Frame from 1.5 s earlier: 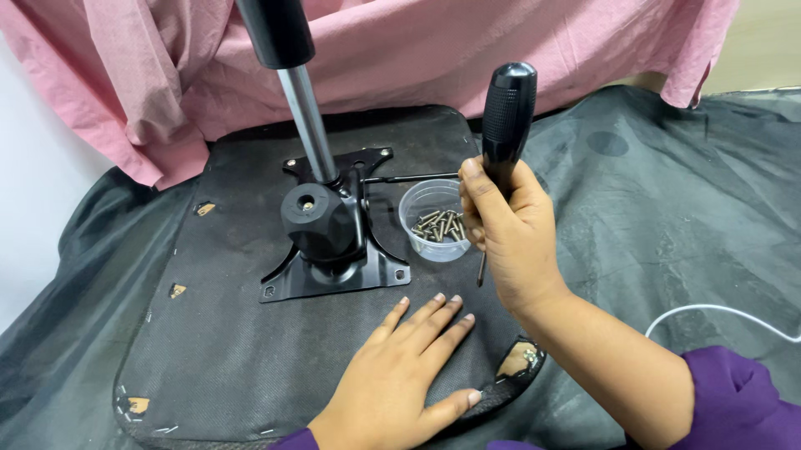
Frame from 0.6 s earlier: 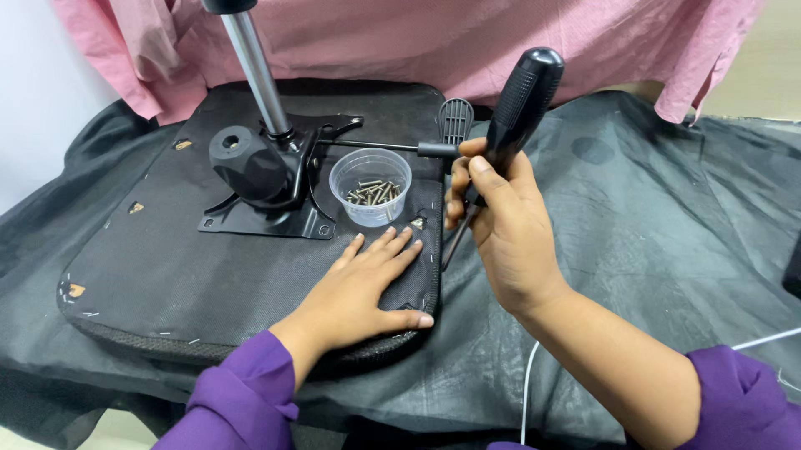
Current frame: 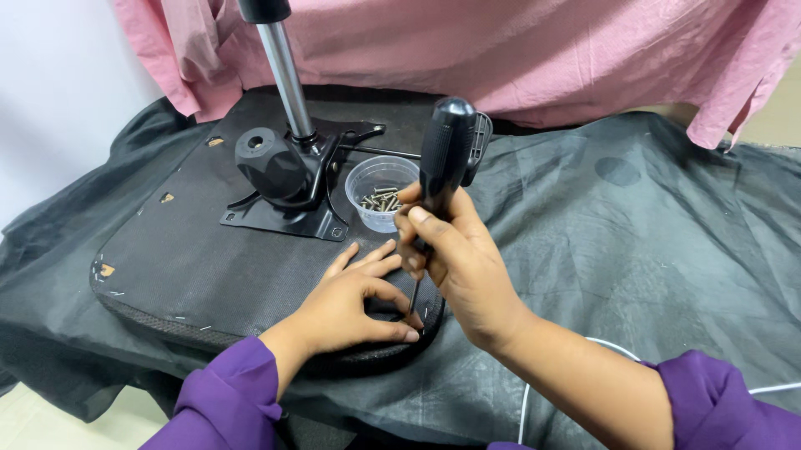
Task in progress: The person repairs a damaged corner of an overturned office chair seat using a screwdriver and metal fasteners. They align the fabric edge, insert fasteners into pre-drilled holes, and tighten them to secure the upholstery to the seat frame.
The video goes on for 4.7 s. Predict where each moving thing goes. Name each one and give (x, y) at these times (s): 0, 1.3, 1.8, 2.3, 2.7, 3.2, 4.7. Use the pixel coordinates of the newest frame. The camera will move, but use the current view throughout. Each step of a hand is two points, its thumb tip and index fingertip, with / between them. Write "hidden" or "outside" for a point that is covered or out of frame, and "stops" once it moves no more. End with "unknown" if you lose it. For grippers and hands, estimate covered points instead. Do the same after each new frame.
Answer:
black-handled screwdriver: (438, 194) (391, 226) (387, 224) (405, 218) (403, 225) (376, 236) (357, 225)
right hand: (422, 214)/(408, 197) (375, 237)/(379, 222) (372, 241)/(366, 229) (391, 238)/(384, 189) (375, 223)/(384, 233) (378, 185)/(348, 221) (334, 209)/(335, 183)

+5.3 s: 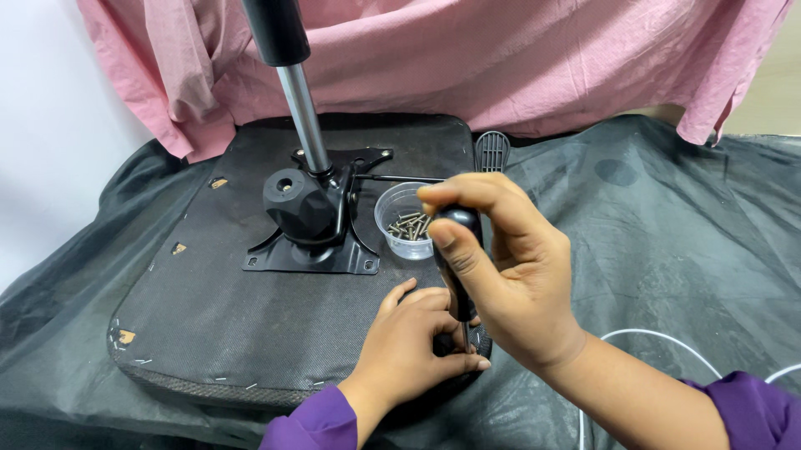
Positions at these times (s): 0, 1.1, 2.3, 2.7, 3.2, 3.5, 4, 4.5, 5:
black-handled screwdriver: (459, 278) (469, 273) (464, 269) (438, 275) (448, 275) (465, 265) (461, 268) (461, 270) (447, 270)
left hand: (485, 369)/(454, 358) (482, 365)/(461, 343) (469, 368)/(462, 358) (479, 369)/(456, 361) (489, 368)/(457, 358) (486, 366)/(450, 352) (485, 366)/(459, 340) (483, 365)/(459, 340) (484, 367)/(466, 338)
right hand: (439, 231)/(435, 203) (490, 216)/(455, 213) (436, 209)/(434, 197) (437, 224)/(411, 219) (419, 227)/(420, 197) (487, 198)/(457, 199) (438, 217)/(446, 200) (439, 213)/(440, 195) (418, 240)/(417, 220)

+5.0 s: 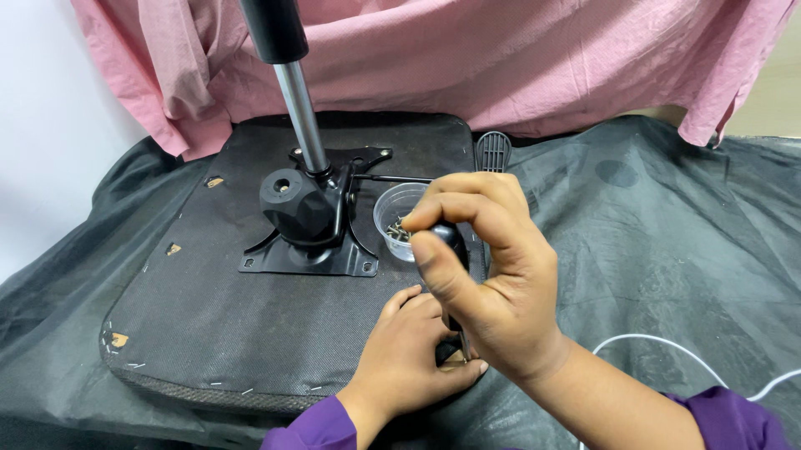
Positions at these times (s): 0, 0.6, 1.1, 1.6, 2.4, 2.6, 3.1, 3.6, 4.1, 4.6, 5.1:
black-handled screwdriver: (451, 275) (455, 277) (458, 269) (450, 276) (468, 278) (464, 267) (470, 265) (471, 263) (448, 236) (469, 234) (468, 237)
left hand: (485, 370)/(466, 341) (481, 367)/(463, 344) (481, 367)/(460, 346) (481, 367)/(468, 346) (481, 366)/(462, 346) (480, 370)/(462, 350) (481, 369)/(461, 350) (480, 370)/(462, 352) (473, 368)/(465, 344) (487, 366)/(447, 349) (463, 341)/(455, 335)
right hand: (421, 243)/(420, 223) (440, 233)/(431, 218) (459, 209)/(443, 192) (446, 228)/(433, 210) (438, 231)/(446, 214) (477, 208)/(449, 199) (464, 200)/(462, 186) (451, 206)/(460, 174) (452, 253)/(446, 212) (457, 243)/(490, 184) (457, 255)/(479, 199)

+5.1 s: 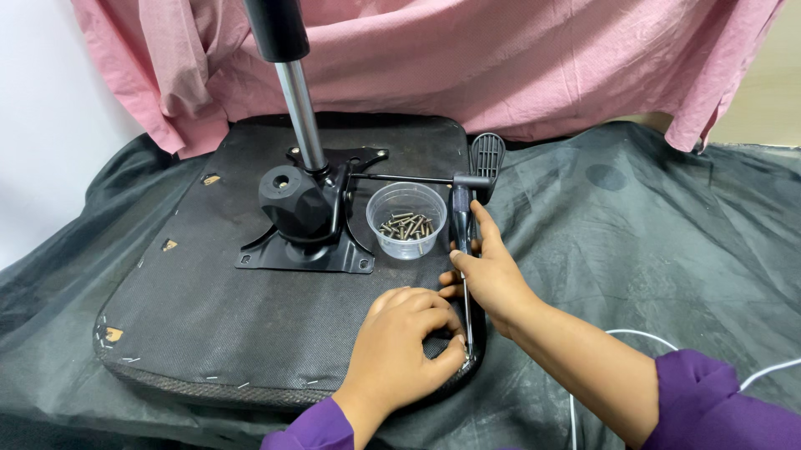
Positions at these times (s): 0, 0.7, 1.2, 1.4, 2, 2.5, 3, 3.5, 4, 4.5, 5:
black-handled screwdriver: (463, 240) (451, 252) (430, 247) (426, 242) stops
left hand: (458, 341)/(450, 335) (455, 319)/(445, 312) (428, 297)/(425, 279) (411, 286)/(412, 275) (405, 298)/(408, 272) (420, 305)/(414, 275) (427, 325)/(445, 317) (440, 340)/(449, 345) (426, 329)/(438, 325) (415, 321)/(429, 312) (417, 323)/(429, 314)
right hand: (452, 257)/(475, 204) (439, 258)/(445, 226) (453, 252)/(438, 236) (458, 261)/(444, 248) (455, 273)/(452, 248) (458, 277)/(452, 253) (464, 310)/(447, 274) (457, 370)/(443, 276) (460, 367)/(451, 304) (460, 369)/(456, 354) (462, 375)/(463, 353)

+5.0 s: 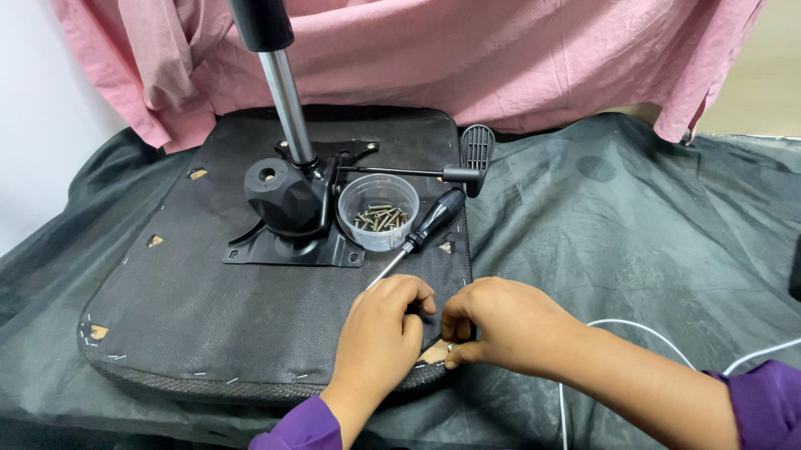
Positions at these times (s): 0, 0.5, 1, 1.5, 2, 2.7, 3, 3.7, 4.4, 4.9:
black office chair seat: (294, 249) (294, 249) (294, 249) (294, 249) (294, 249) (309, 256) stops
metal screw: (449, 347) (450, 345) (451, 346) (451, 347) (453, 348) (455, 350) (456, 351) (465, 355) stops
left hand: (410, 315)/(422, 306) (411, 314)/(423, 305) (411, 316)/(423, 305) (414, 315)/(424, 306) (417, 316)/(427, 307) (428, 293)/(437, 262) (430, 290)/(436, 263) (422, 277)/(429, 266) stops
right hand: (455, 366)/(457, 344) (458, 361)/(457, 343) (454, 362)/(442, 350) (458, 367)/(455, 343) (459, 363)/(454, 359) (458, 368)/(458, 350) (464, 368)/(464, 347) (469, 371)/(454, 349) (466, 359)/(447, 335) (467, 374)/(444, 323)

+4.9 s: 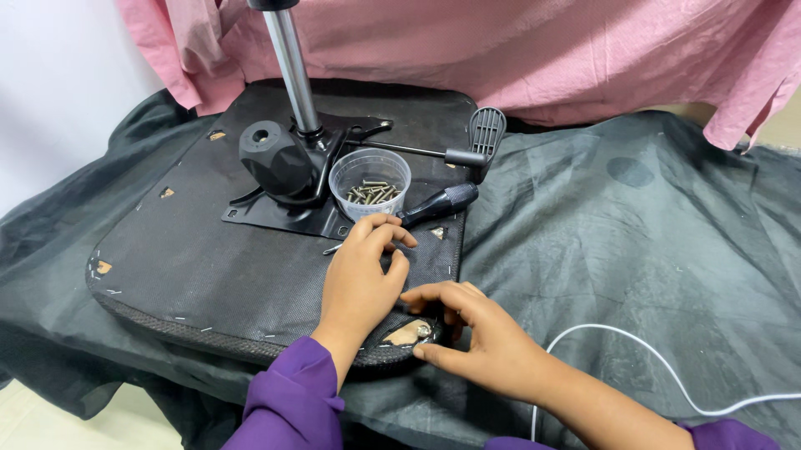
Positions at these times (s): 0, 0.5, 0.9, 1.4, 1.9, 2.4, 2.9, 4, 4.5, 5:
right hand: (422, 353)/(407, 300) (426, 353)/(406, 310) (428, 349)/(405, 301) (421, 352)/(410, 309) (407, 358)/(411, 316) (414, 347)/(418, 318) (423, 346)/(417, 329) (412, 349)/(416, 329) (421, 348)/(425, 323) (426, 355)/(415, 316)

